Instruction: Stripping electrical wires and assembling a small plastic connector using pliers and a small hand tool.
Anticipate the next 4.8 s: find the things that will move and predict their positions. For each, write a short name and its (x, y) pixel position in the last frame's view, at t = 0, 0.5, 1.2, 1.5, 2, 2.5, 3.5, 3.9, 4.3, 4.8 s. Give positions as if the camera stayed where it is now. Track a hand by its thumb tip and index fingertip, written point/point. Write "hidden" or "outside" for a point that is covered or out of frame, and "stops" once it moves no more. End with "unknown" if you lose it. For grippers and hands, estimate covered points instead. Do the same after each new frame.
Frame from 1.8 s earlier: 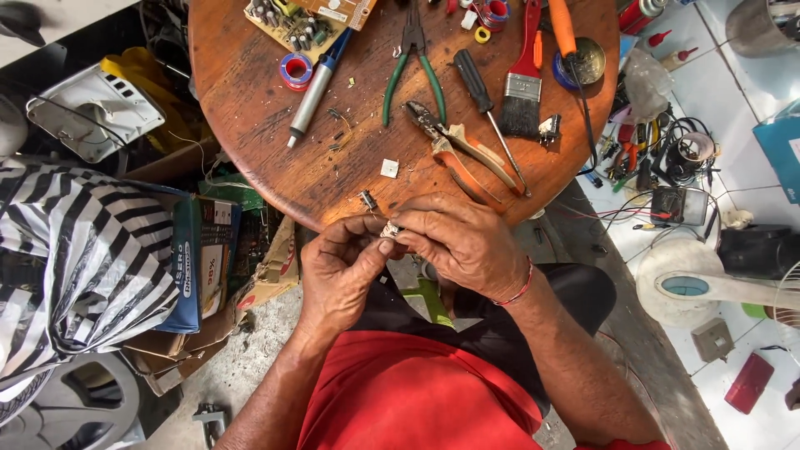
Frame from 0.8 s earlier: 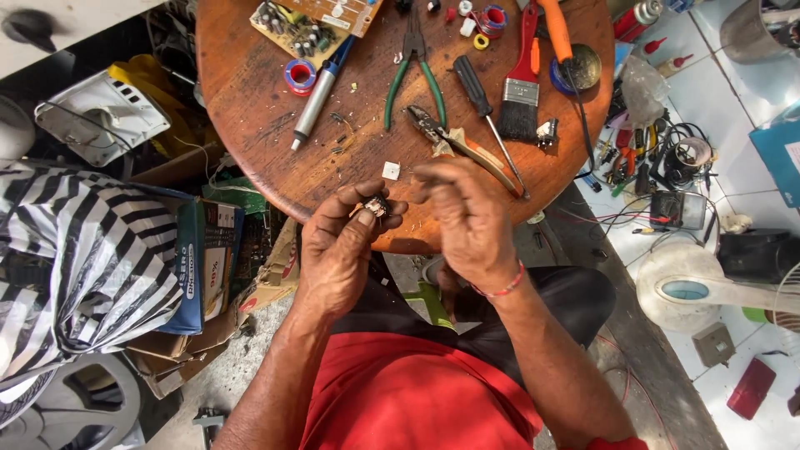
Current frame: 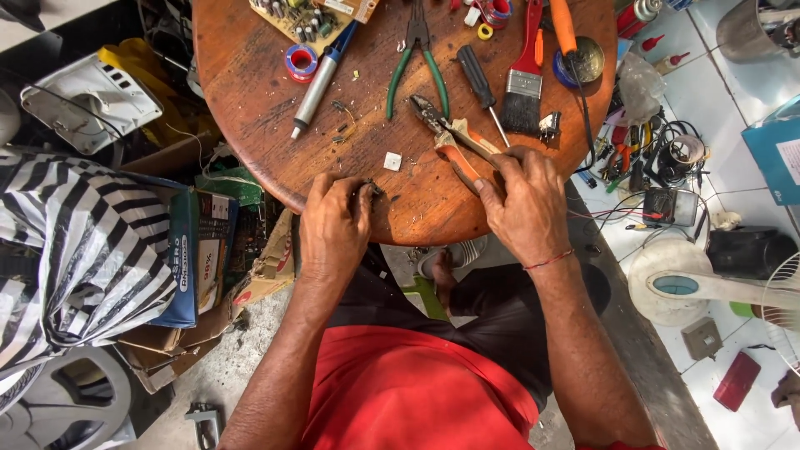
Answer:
small white bobbin with copper coil: (374, 190) (362, 201) (380, 177) (389, 175) stops
black-handled screwdriver: (488, 104) (488, 104) (488, 104) (488, 104) (491, 110) (536, 134) (354, 142) (386, 139) (397, 151) (397, 172)
orange-handled pliers: (452, 134) (452, 134) (452, 134) (452, 134) (452, 134) (452, 134) (452, 134) (453, 136) (489, 156) (561, 217)
left hand: (364, 185)/(362, 183) (352, 211)/(347, 203) (371, 188)/(367, 172) (391, 189)/(377, 169) (368, 165)/(374, 159) (379, 166)/(383, 155) (375, 159)/(382, 168) (387, 165)/(387, 166) (389, 173)/(381, 183) (376, 182)/(396, 162)
right hand: (479, 180)/(494, 161) (401, 195)/(400, 171) (442, 284)/(439, 276) (498, 221)/(500, 223) (512, 155)/(507, 151) (546, 207)/(534, 202) (461, 179)/(489, 141) (455, 180)/(483, 136) (496, 235)/(529, 154) (541, 309)/(621, 207)

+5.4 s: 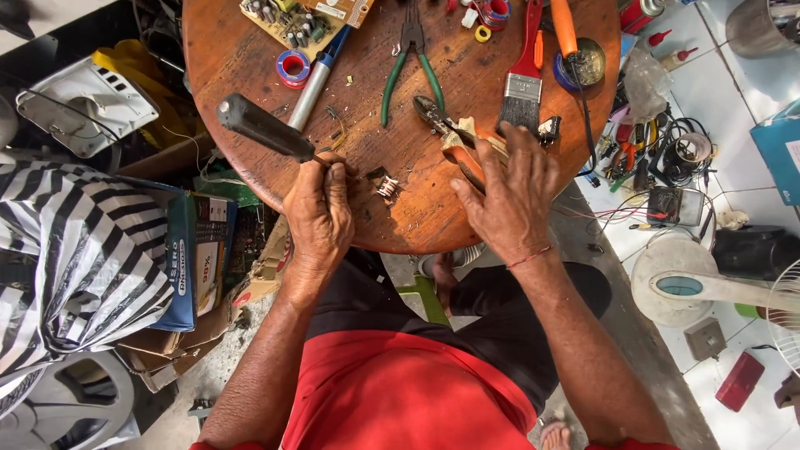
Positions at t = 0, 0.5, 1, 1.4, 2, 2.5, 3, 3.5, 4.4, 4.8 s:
small white bobbin with copper coil: (388, 188) (388, 188) (387, 188) (394, 203) (416, 247) (430, 248) (433, 255) (414, 250) (449, 292) (435, 269)
black-handled screwdriver: (300, 150) (316, 162) (406, 159) (335, 152) (362, 186) (382, 193) (366, 206) (348, 214) (420, 242) (389, 220)
left hand: (335, 166)/(345, 164) (333, 195)/(338, 196) (390, 200)/(379, 184) (387, 208)/(385, 190) (402, 253)/(407, 233) (422, 255)/(425, 234) (422, 261)/(416, 245) (411, 266)/(398, 238) (445, 299)/(440, 277) (425, 271)/(422, 254)
right hand: (457, 179)/(478, 145) (377, 146)/(367, 133) (438, 293)/(434, 279) (452, 261)/(440, 246) (439, 251)/(437, 218) (451, 249)/(449, 245) (459, 259)/(455, 265) (460, 273)/(452, 250) (490, 248)/(474, 242) (451, 295)/(443, 291)

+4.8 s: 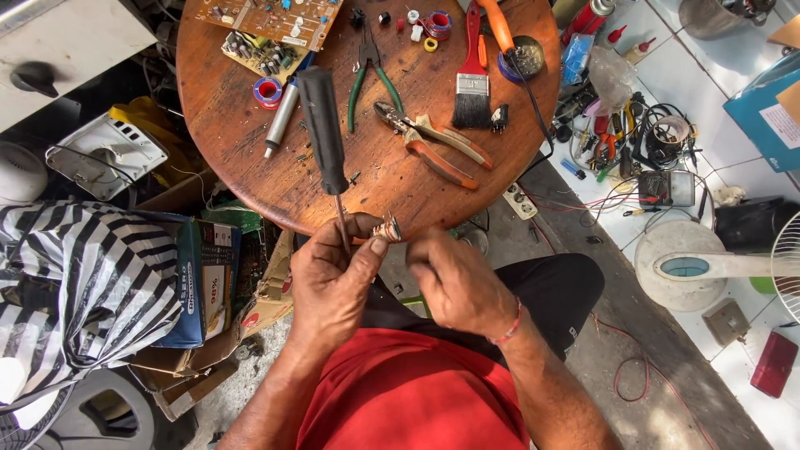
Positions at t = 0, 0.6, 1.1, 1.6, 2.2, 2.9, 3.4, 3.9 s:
small white bobbin with copper coil: (388, 230) (390, 226) (392, 229) (394, 232) (377, 214) (418, 225) (445, 208) (428, 213)
black-handled screwdriver: (335, 185) (363, 185) (395, 213) (350, 173) (328, 163) (340, 131) (362, 101) (362, 101)
left hand: (382, 237)/(381, 224) (387, 238)/(384, 222) (376, 230)/(373, 219) (386, 236)/(388, 230) (370, 218)/(369, 208) (331, 185)/(340, 177) (371, 171)/(364, 152) (428, 233)/(425, 198)
right hand: (414, 262)/(408, 259) (420, 263)/(412, 275) (457, 257)/(453, 257) (415, 223)/(404, 211) (403, 269)/(394, 266) (414, 239)/(418, 222) (441, 217)/(449, 192) (465, 213)/(464, 190)

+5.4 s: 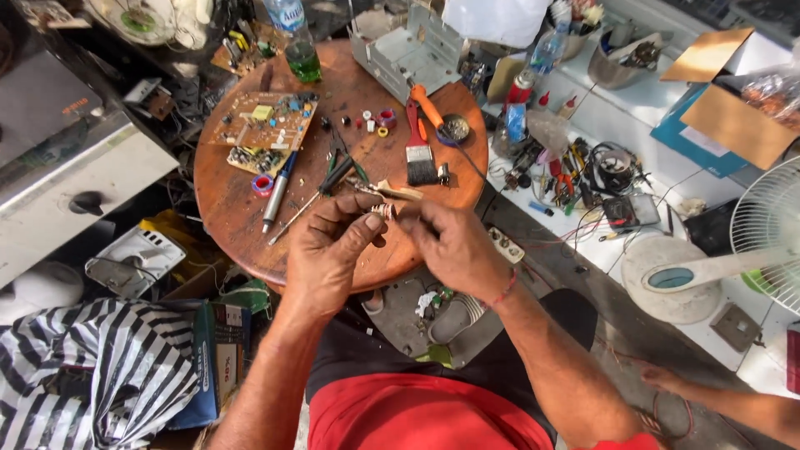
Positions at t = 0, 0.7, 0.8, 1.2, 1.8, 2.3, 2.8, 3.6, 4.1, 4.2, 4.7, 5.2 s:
small white bobbin with copper coil: (382, 211) (305, 172) (304, 173) (335, 172) (347, 185) (348, 200) (290, 187) (306, 163) (303, 183) (282, 169) (250, 162) (302, 188)
left hand: (377, 220)/(380, 206) (301, 182)/(294, 168) (304, 185)/(301, 171) (333, 181)/(328, 162) (340, 196)/(341, 180) (338, 212)/(345, 194) (262, 178)/(292, 169) (307, 176)/(300, 162) (298, 192)/(296, 181) (280, 179)/(273, 169) (245, 172)/(237, 162) (289, 195)/(298, 182)
right hand: (407, 227)/(400, 229) (390, 248)/(375, 262) (390, 235)/(382, 239) (339, 196)/(324, 166) (378, 128)/(361, 137) (371, 124)/(365, 143) (414, 180)/(399, 187) (337, 180)/(327, 188) (367, 153)/(357, 158) (356, 200)/(346, 212) (379, 222)/(372, 235) (330, 208)/(299, 143)

